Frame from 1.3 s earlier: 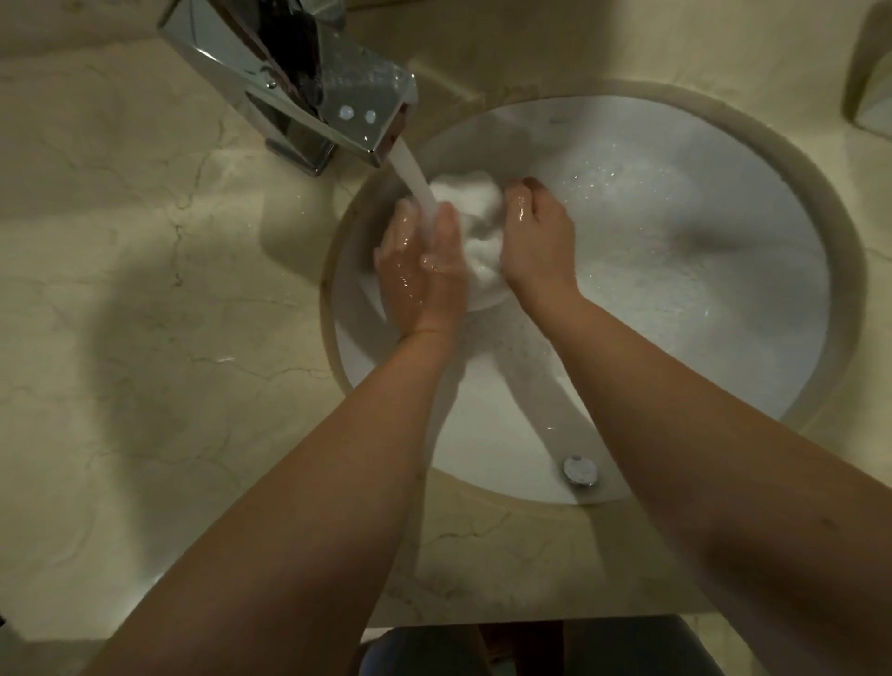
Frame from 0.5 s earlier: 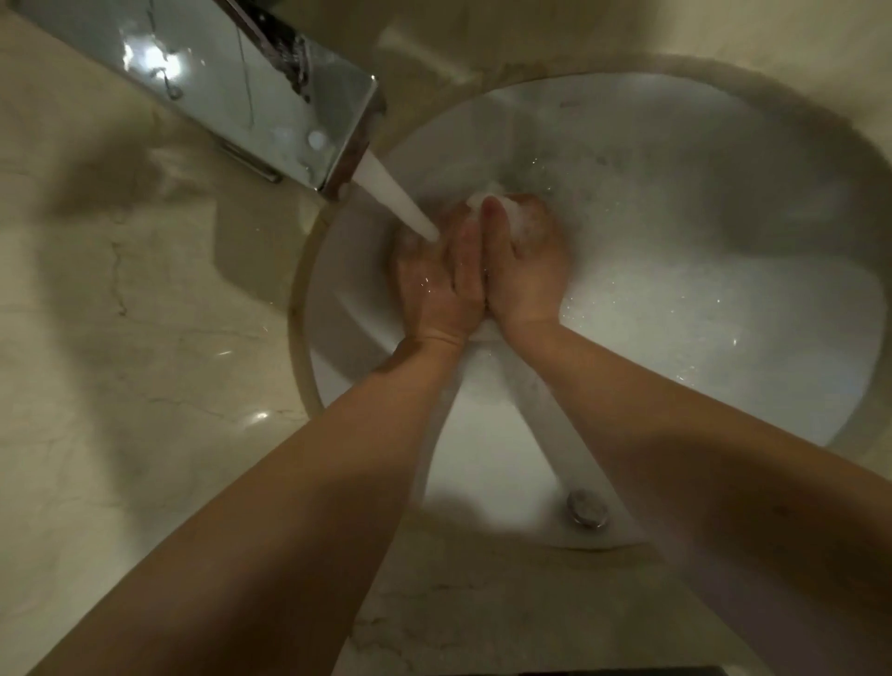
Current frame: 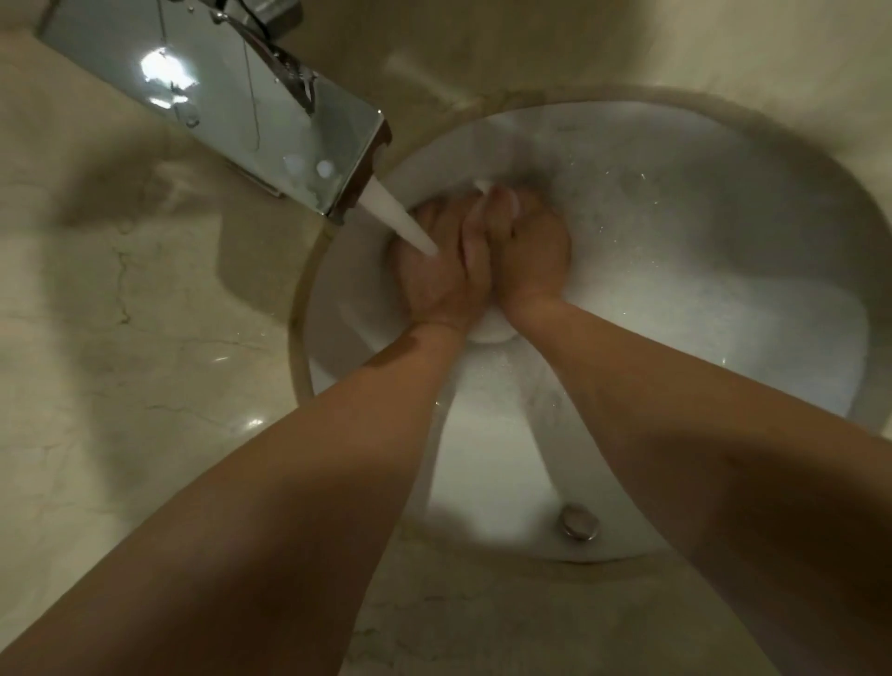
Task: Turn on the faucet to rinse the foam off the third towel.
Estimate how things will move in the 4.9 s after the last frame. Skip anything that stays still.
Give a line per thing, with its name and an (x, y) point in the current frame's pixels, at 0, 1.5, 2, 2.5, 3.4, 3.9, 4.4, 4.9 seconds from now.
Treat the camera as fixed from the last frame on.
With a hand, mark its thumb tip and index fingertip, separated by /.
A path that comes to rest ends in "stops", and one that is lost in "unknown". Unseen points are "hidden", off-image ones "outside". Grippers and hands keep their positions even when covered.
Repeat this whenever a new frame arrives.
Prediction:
wet white towel: (491, 258) (466, 238) (460, 236) (456, 235) (453, 258) (462, 263) (464, 244) (466, 228)
left hand: (465, 210)/(469, 204) (430, 228)/(433, 214) unknown
right hand: (503, 188)/(496, 210) (455, 229)/(485, 187) unknown

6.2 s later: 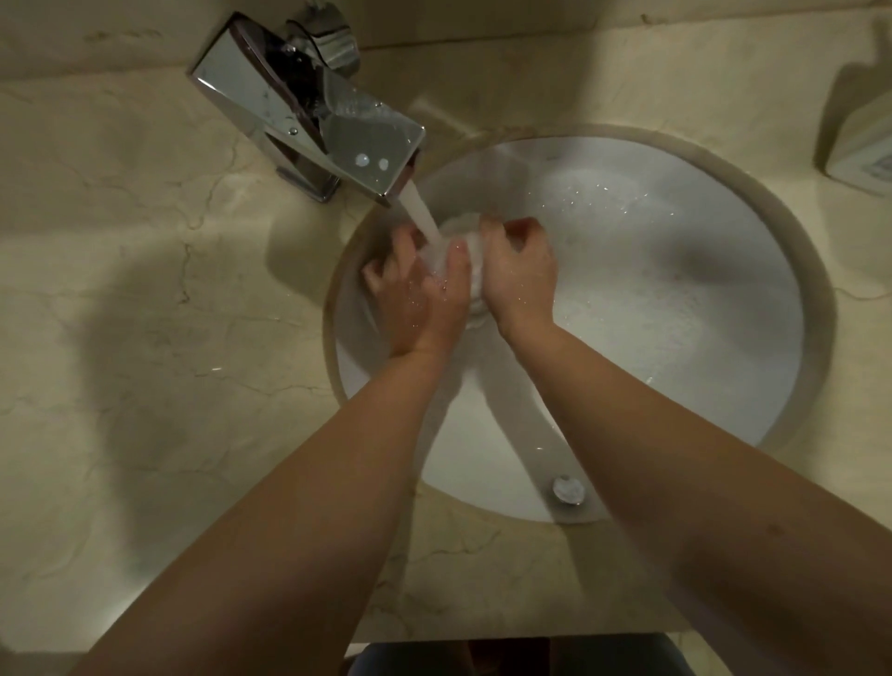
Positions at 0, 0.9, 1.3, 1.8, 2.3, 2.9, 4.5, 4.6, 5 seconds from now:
wet white towel: (467, 262) (480, 259) (476, 258) (473, 270) (470, 264) (476, 265) (494, 308) (488, 255) (486, 274)
left hand: (455, 240)/(435, 246) (475, 237)/(461, 226) (474, 231)/(451, 228) (454, 217)/(423, 259) (455, 225)/(404, 241) (443, 225)/(433, 243) unknown
right hand: (490, 214)/(490, 225) (477, 217)/(484, 220) (492, 211)/(482, 221) (496, 227)/(500, 229) (476, 212)/(481, 214) (496, 212)/(492, 225) (497, 215)/(490, 232) (495, 219)/(504, 223) (512, 225)/(511, 245)

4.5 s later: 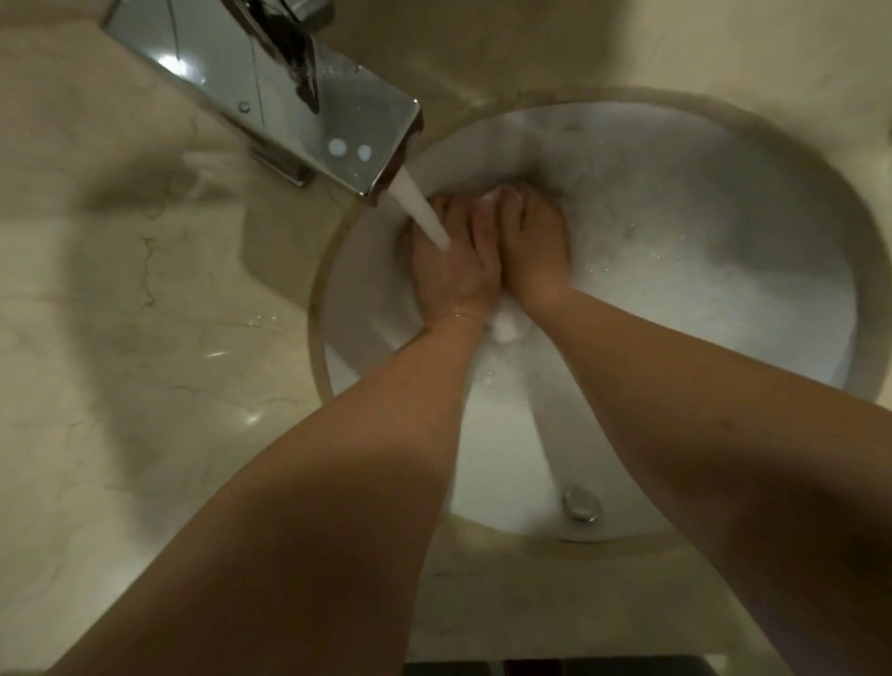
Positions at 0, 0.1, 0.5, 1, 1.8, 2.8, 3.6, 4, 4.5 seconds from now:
wet white towel: (502, 300) (496, 241) (493, 264) (467, 254) (486, 233) (454, 242) (478, 251) (484, 247) (478, 243)
right hand: (506, 195)/(498, 213) (504, 200)/(514, 203) (524, 209)/(523, 230) (500, 197)/(486, 215) (484, 207)/(483, 218) (488, 198)/(494, 204) (510, 209)/(497, 215) (478, 208)/(473, 221) (489, 184)/(486, 205)

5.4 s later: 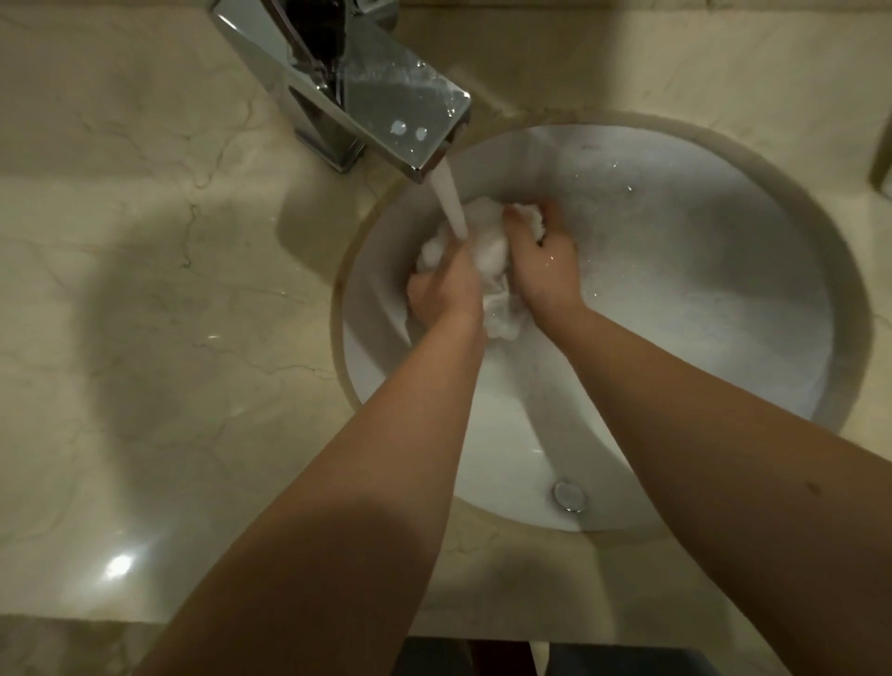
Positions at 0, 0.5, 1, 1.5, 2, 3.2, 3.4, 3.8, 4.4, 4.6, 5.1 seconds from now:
wet white towel: (488, 265) (490, 245) (502, 240) (505, 233) (499, 226) (482, 267) (491, 264) (499, 246) (500, 244) (504, 252) (495, 264)
left hand: (458, 216)/(447, 255) (477, 192)/(444, 203) (489, 212)/(496, 213) (498, 225)/(482, 207) (500, 216)/(483, 201) (470, 221)/(446, 224) (488, 228)/(473, 216) (497, 239)/(481, 217) (512, 224)/(480, 196) (506, 222)/(466, 208) (475, 211)/(460, 258)
right hand: (509, 209)/(511, 218) (507, 194)/(527, 220) (503, 213)/(505, 215) (509, 212)/(527, 209) (519, 194)/(504, 220) (486, 208)/(496, 207) (494, 218)/(496, 207) (494, 222)/(502, 215) (519, 195)/(507, 209) (518, 198)/(518, 200) (521, 217)/(520, 214)

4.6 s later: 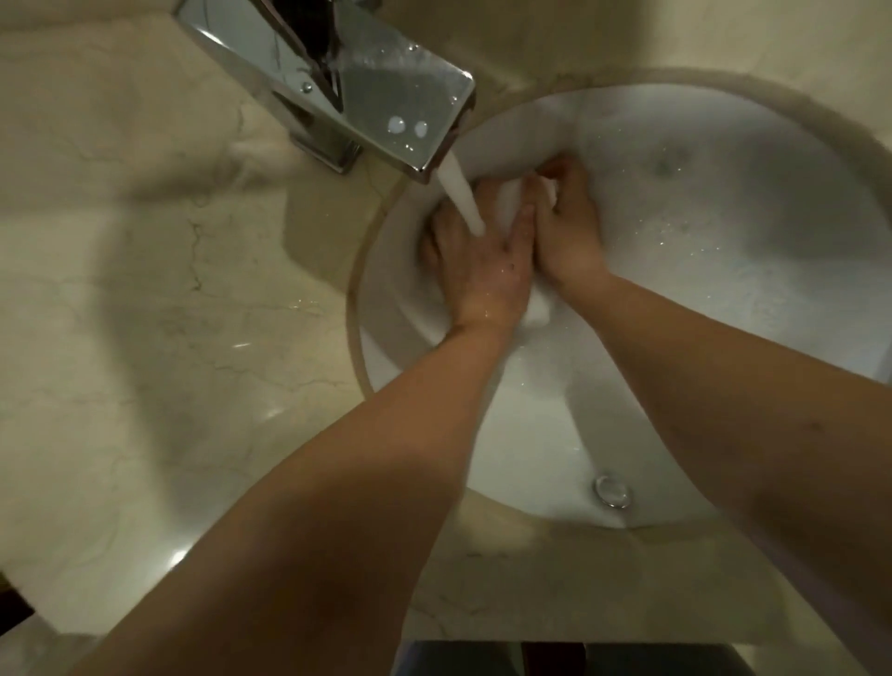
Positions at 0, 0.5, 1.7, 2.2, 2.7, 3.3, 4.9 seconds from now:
wet white towel: (523, 237) (514, 252) (510, 215) (514, 220) (507, 237) (505, 239) (525, 236)
left hand: (522, 205)/(477, 193) (488, 199)/(476, 248) (491, 200)/(510, 217) unknown
right hand: (533, 178)/(533, 179) (538, 199)/(537, 194) (507, 201)/(518, 206) (538, 179)/(521, 204) (530, 191)/(542, 203) (533, 200)/(545, 215) (541, 171)/(527, 193)

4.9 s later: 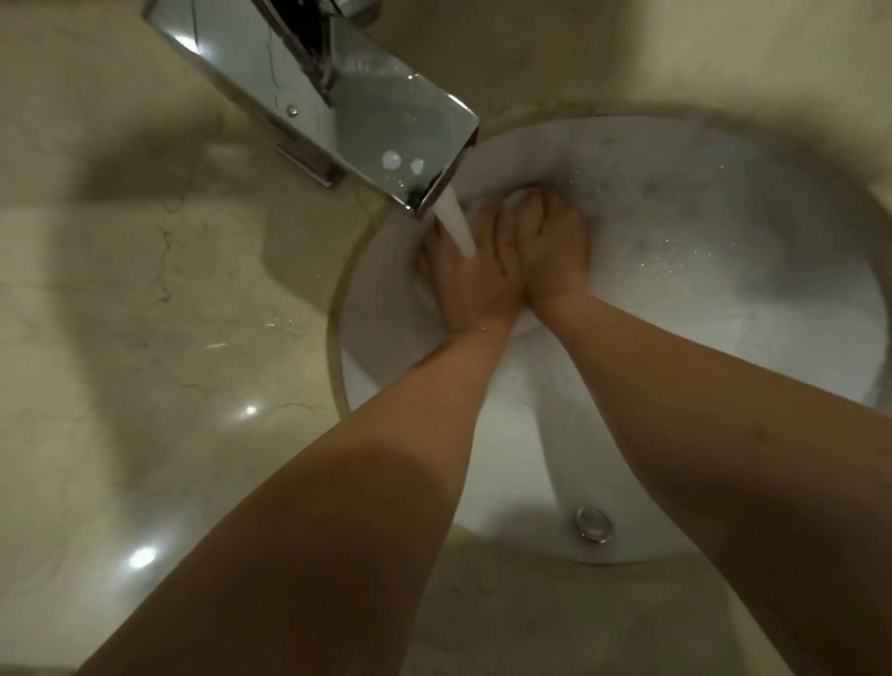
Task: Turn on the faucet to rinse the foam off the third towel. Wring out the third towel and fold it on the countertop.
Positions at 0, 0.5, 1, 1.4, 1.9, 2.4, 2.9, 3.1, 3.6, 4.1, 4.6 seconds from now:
wet white towel: (516, 258) (508, 276) (489, 272) (466, 283) (422, 283) (399, 314) (452, 368) (540, 398) hidden hidden hidden
chrome faucet lever: (357, 6) (357, 6) (357, 6) (357, 6) (357, 6) outside outside stops
right hand: (536, 193)/(520, 214) (523, 214)/(535, 221) (543, 196)/(524, 193) (549, 172)/(528, 174) outside outside (530, 203)/(518, 209) (650, 268)/(569, 327) unknown

